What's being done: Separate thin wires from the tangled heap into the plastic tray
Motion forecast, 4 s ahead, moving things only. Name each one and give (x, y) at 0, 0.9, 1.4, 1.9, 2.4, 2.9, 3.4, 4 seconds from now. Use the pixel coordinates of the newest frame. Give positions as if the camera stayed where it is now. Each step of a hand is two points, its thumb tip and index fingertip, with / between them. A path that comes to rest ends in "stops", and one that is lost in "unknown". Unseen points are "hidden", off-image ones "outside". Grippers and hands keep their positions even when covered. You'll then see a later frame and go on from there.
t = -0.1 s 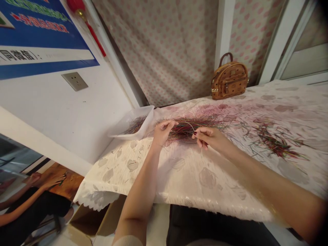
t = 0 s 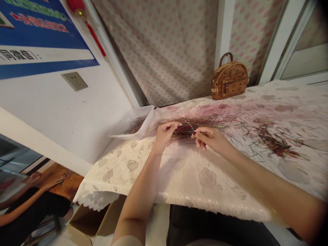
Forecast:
thin white wire: (192, 126) (187, 139) (200, 150) (201, 154) (198, 152) (189, 152) (189, 155) (187, 155)
left hand: (179, 122)/(181, 125) (183, 124)/(186, 125) (193, 127)/(194, 129) (195, 129)/(198, 130) (195, 131)/(197, 133) (192, 129)/(193, 132) (196, 134)/(196, 138) (196, 132)/(196, 135)
right hand: (193, 134)/(196, 140) (189, 144)/(194, 150) (188, 138)/(196, 145) (191, 134)/(201, 143) (189, 135)/(199, 145) (196, 129)/(200, 137) (198, 130)/(202, 135) (200, 126)/(203, 133)

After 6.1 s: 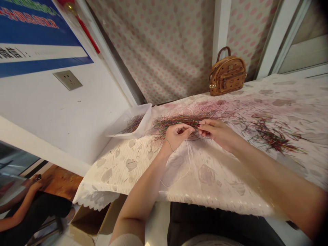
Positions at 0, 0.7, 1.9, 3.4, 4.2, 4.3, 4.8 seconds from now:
thin white wire: (188, 156) (179, 159) (183, 161) (181, 159) (183, 144) (186, 140) (140, 125)
left hand: (194, 129)/(194, 132) (192, 130)/(191, 132) (192, 127)/(191, 131) (193, 130)/(191, 134) (193, 135)/(195, 138) (191, 138)/(192, 142) (135, 123)/(137, 125)
right hand: (197, 125)/(202, 132) (198, 128)/(197, 130) (196, 128)/(197, 135) (195, 131)/(194, 134) (204, 120)/(209, 123) (205, 118)/(211, 122) (198, 123)/(195, 123)

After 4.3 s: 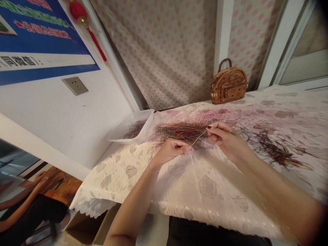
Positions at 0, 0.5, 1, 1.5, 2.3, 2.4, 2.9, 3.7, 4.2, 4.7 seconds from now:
thin white wire: (188, 150) (142, 131) hidden hidden hidden hidden hidden hidden hidden hidden
short dark wire piece: hidden hidden hidden hidden hidden (190, 126) (194, 131) hidden hidden hidden
left hand: (193, 148)/(194, 152) (137, 130)/(140, 131) (134, 119)/(135, 121) (136, 120)/(134, 118) (191, 128)/(192, 131) (188, 125)/(189, 127) (191, 133)/(195, 132) (202, 137)/(203, 143) (244, 151)/(242, 151) (213, 107)/(212, 112)
right hand: (207, 128)/(213, 133) (200, 133)/(197, 133) (204, 134)/(202, 139) (212, 128)/(208, 129) (236, 109)/(232, 117) (225, 114)/(222, 120) (200, 123)/(198, 126) (203, 142)/(197, 149) (217, 167)/(206, 170) (217, 145)/(209, 150)

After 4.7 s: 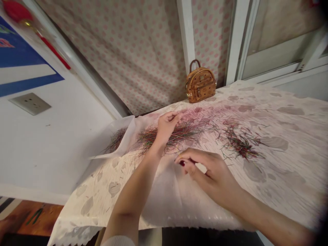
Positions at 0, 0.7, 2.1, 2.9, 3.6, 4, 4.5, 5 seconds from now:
thin yellow wire: hidden (171, 143) (180, 141) (167, 131) (168, 138) (170, 140) (172, 140) (175, 140)
left hand: (183, 115)/(184, 119) (160, 126)/(162, 127) (172, 146)/(174, 149) (140, 137)/(142, 136) (123, 130)/(128, 131) (157, 136)/(163, 136) (162, 131)/(167, 130) (164, 133)/(170, 132)
right hand: (183, 161)/(176, 166) (175, 157)/(172, 163) (185, 129)/(184, 133) (180, 136)/(183, 144) (176, 144)/(177, 152) (173, 145)/(170, 150) (175, 145)/(174, 151) (176, 144)/(174, 149)

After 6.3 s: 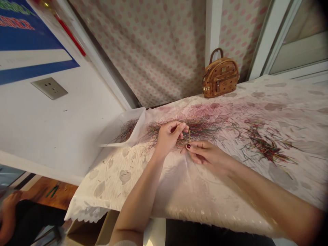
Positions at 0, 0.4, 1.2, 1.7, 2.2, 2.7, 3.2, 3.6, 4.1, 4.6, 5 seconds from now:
thin yellow wire: (190, 138) (179, 139) (190, 148) (194, 160) (192, 160) (183, 161) (181, 167) (181, 167) (180, 167) (179, 168) (179, 169)
left hand: (186, 123)/(189, 130) (170, 114)/(173, 120) (192, 132)/(193, 138) (193, 131)/(193, 139) (195, 133)/(198, 134) (195, 133)/(196, 136) (201, 137)/(197, 142) (198, 135)/(197, 144) (195, 136)/(196, 140) stops
right hand: (187, 144)/(190, 156) (185, 155)/(192, 167) (194, 134)/(200, 149) (189, 144)/(192, 155) (194, 139)/(200, 150) (192, 145)/(195, 152) (198, 135)/(197, 136) stops

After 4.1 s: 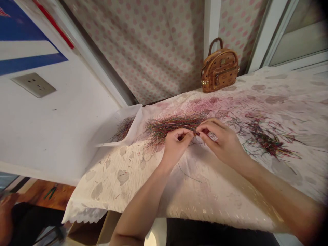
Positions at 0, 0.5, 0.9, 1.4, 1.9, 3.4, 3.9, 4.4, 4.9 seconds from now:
left hand: (194, 132)/(196, 137) (194, 134)/(197, 137) (195, 134)/(198, 137) (194, 134)/(196, 137) (197, 138)/(198, 141) (202, 137)/(201, 141) (194, 132)/(194, 136) (191, 135)/(189, 139) (191, 134)/(189, 139)
right hand: (201, 133)/(197, 134) (201, 132)/(198, 134) (201, 131)/(199, 134) (198, 135)/(196, 136) (200, 134)/(203, 140) (198, 132)/(206, 139) (197, 133)/(200, 137) (200, 136)/(191, 137) (198, 136)/(190, 134)

